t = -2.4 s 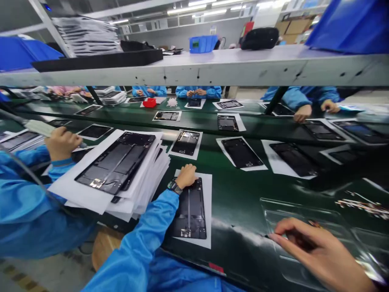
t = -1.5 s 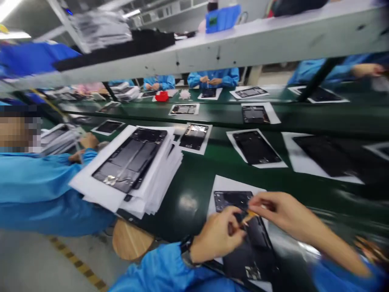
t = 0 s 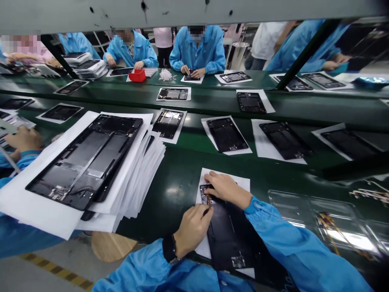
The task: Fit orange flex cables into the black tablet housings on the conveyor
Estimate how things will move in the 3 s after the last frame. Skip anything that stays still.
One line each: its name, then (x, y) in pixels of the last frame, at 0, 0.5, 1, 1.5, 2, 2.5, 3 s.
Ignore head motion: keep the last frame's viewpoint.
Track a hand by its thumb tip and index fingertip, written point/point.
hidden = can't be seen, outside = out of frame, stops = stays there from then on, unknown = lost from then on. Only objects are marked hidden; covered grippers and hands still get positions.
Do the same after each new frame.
left hand: (208, 214)/(214, 209) (211, 218)/(216, 213) (212, 219)/(216, 214) (216, 223)/(217, 216) (212, 227)/(216, 211) (209, 239)/(205, 218) (209, 237)/(206, 218)
right hand: (206, 190)/(208, 182) (206, 189)/(209, 180) (206, 189)/(209, 180) (207, 188)/(209, 179) (227, 209)/(229, 211) (217, 224)/(214, 225) (215, 223)/(211, 221)

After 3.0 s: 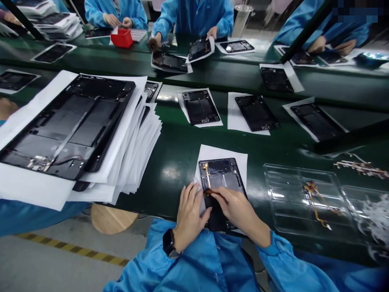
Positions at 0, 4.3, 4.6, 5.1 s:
black tablet housing on white sheet: (201, 106) (241, 159) (227, 183) (227, 187)
orange flex cable: (208, 178) (170, 93) stops
orange flex cable: hidden (279, 182) (301, 190) (219, 163)
left hand: (207, 207)/(205, 190) (247, 146)/(240, 151) (215, 164)/(209, 158) (215, 176)/(219, 168)
right hand: (214, 193)/(209, 193) (294, 177)/(298, 180) (319, 194)/(315, 189) (221, 153)/(222, 154)

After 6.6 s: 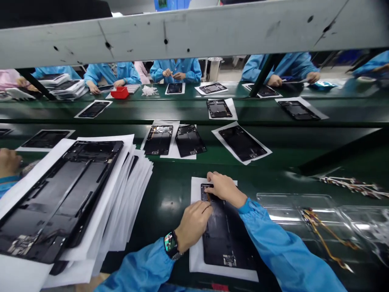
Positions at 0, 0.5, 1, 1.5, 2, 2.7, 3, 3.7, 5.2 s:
black tablet housing on white sheet: (226, 227) (226, 227) (226, 227) (226, 227) (226, 227) (226, 227) (226, 227) (222, 222) (247, 143)
orange flex cable: (208, 196) (207, 196) (207, 198) (208, 198) (209, 200) (208, 201) (208, 199) (231, 137) (231, 137)
left hand: (209, 212)/(213, 210) (208, 214)/(212, 211) (209, 216)/(212, 213) (211, 216)/(212, 213) (207, 225)/(211, 221) (205, 231)/(205, 202) (205, 229)/(205, 203) (211, 188)/(207, 180) unknown
right hand: (206, 190)/(209, 182) (206, 189)/(207, 182) (206, 188)/(207, 182) (207, 187)/(208, 182) (222, 208)/(222, 210) (211, 221)/(207, 219) (209, 220)/(205, 223) (237, 206)/(232, 207) unknown

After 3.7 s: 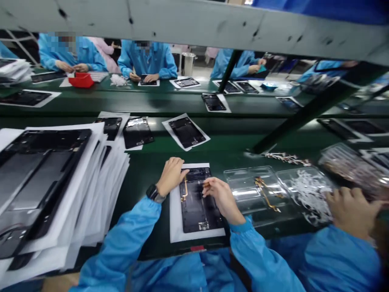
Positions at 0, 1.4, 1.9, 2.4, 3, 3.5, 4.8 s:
black tablet housing on white sheet: (199, 200) (215, 131) stops
black tablet housing on white sheet: (137, 132) hidden (118, 123) (191, 159) (199, 198) stops
orange flex cable: hidden hidden hidden (260, 216) (271, 240) (241, 238) (188, 178)

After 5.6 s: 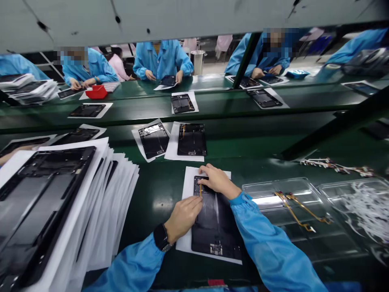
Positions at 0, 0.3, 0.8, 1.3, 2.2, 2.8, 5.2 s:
orange flex cable: (201, 191) (201, 190) (201, 190) (201, 192) (199, 193) (198, 191) (165, 132)
left hand: (200, 207)/(203, 204) (200, 207)/(203, 204) (201, 208)/(203, 206) (195, 214)/(203, 207) (198, 226)/(195, 197) (198, 228)/(196, 198) unknown
right hand: (199, 182)/(201, 174) (199, 181)/(201, 173) (199, 181)/(201, 173) (212, 199)/(214, 201) (199, 209)/(200, 211) (196, 210)/(197, 212) unknown

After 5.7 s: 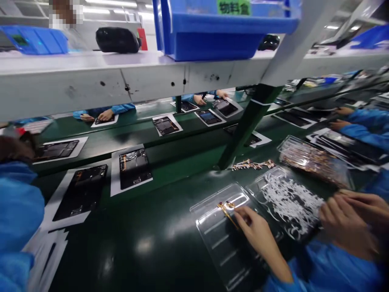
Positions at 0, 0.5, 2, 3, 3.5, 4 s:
black tablet housing on white sheet: hidden (160, 197) (167, 270) stops
orange flex cable: (228, 214) (220, 202) (145, 243) stops
right hand: (236, 213)/(235, 211) (224, 206)/(224, 205) (130, 242)/(138, 238) (141, 233)/(139, 232) (141, 227)/(140, 228) (140, 235)/(146, 219)

